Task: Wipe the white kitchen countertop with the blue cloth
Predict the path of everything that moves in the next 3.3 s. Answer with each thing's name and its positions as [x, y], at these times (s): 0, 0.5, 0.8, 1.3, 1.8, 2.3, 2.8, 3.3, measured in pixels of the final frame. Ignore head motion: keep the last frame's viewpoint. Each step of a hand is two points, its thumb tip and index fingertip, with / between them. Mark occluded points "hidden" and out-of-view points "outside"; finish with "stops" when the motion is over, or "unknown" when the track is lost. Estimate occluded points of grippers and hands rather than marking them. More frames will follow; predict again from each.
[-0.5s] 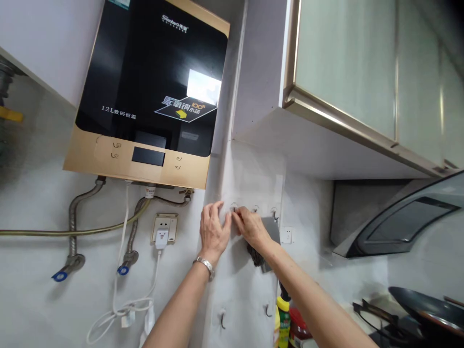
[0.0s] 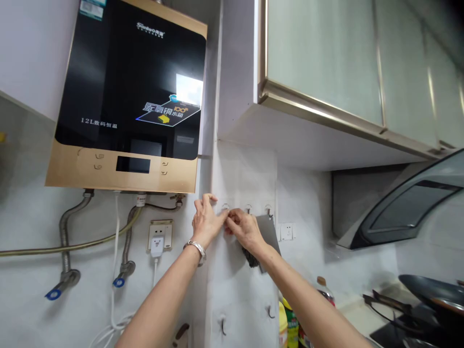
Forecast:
left hand: [225, 212]/[215, 201] [223, 210]/[214, 200] [224, 210]/[215, 201] [226, 211]/[211, 204] [226, 209]/[211, 205] [222, 211]/[212, 208] [220, 215]/[211, 212] [218, 218]/[210, 214]

